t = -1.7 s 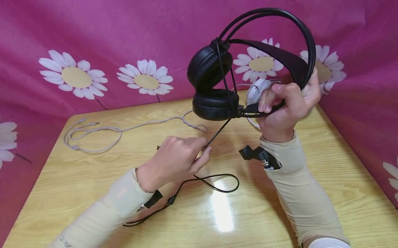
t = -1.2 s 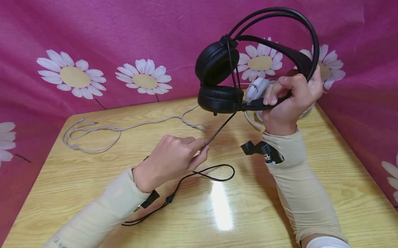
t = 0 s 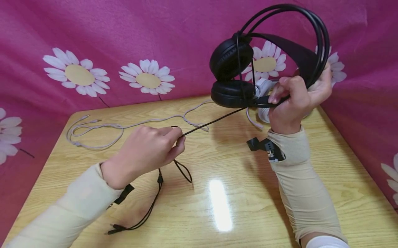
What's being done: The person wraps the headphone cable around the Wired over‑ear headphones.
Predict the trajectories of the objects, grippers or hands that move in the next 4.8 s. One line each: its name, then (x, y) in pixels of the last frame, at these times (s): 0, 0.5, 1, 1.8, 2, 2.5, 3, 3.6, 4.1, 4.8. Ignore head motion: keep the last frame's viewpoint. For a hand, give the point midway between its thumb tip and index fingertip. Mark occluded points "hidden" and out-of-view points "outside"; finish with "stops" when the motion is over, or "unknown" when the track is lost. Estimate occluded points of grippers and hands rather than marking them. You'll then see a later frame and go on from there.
black wired over-ear headphones: (233, 93) (233, 93) (231, 98) (225, 102) (223, 104) (221, 109) (220, 113) (217, 119) (216, 125) (213, 132)
left hand: (179, 140) (169, 134) (161, 134) (150, 129) (146, 124) (136, 115) (115, 97) (97, 72) (82, 59) (77, 50)
right hand: (292, 74) (291, 73) (288, 78) (275, 80) (271, 82) (263, 86) (258, 85) (251, 89) (251, 98) (250, 100)

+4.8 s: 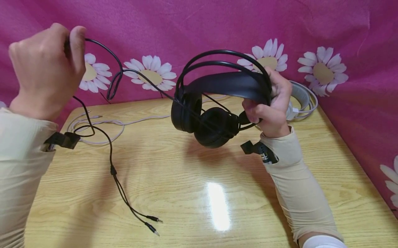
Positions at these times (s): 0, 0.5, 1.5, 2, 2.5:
black wired over-ear headphones: (215, 127) (212, 135) (210, 152) (209, 153) hidden
left hand: (82, 44) (78, 42) (111, 50) (128, 59) unknown
right hand: (252, 96) (254, 94) (261, 109) (266, 109) unknown

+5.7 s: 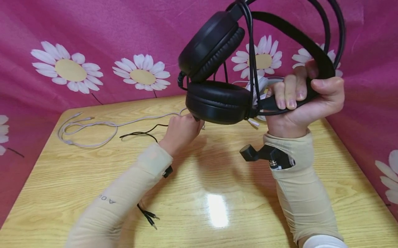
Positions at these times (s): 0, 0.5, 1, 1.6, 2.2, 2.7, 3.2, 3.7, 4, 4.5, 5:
black wired over-ear headphones: (218, 103) (216, 99) (213, 100) (210, 102) (211, 101) (216, 95) (210, 98) (200, 107) (196, 112) (192, 114) (190, 114)
left hand: (201, 122) (208, 128) (214, 138) (220, 144) (226, 155) (227, 162) (229, 170) (229, 176) (227, 179) (205, 164) (189, 153)
right hand: (313, 90) (307, 87) (298, 88) (292, 91) (292, 90) (299, 88) (291, 90) (278, 96) (273, 95) (261, 90) (257, 93)

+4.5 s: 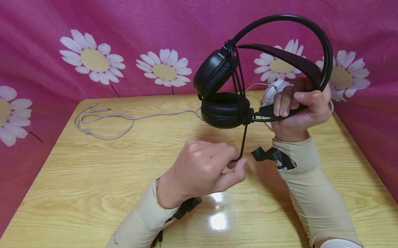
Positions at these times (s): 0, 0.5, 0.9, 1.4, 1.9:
left hand: (237, 161) (223, 149) (210, 138) (202, 119) unknown
right hand: (297, 91) (292, 94) (289, 87) (289, 87) unknown

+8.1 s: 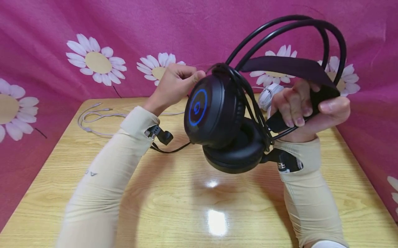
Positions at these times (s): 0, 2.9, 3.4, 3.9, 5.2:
black wired over-ear headphones: (235, 147) (219, 130) (217, 128) (215, 120) (223, 105)
left hand: (201, 83) (212, 172) (228, 147) unknown
right hand: (318, 104) (293, 100) (287, 98) (292, 100) (300, 97)

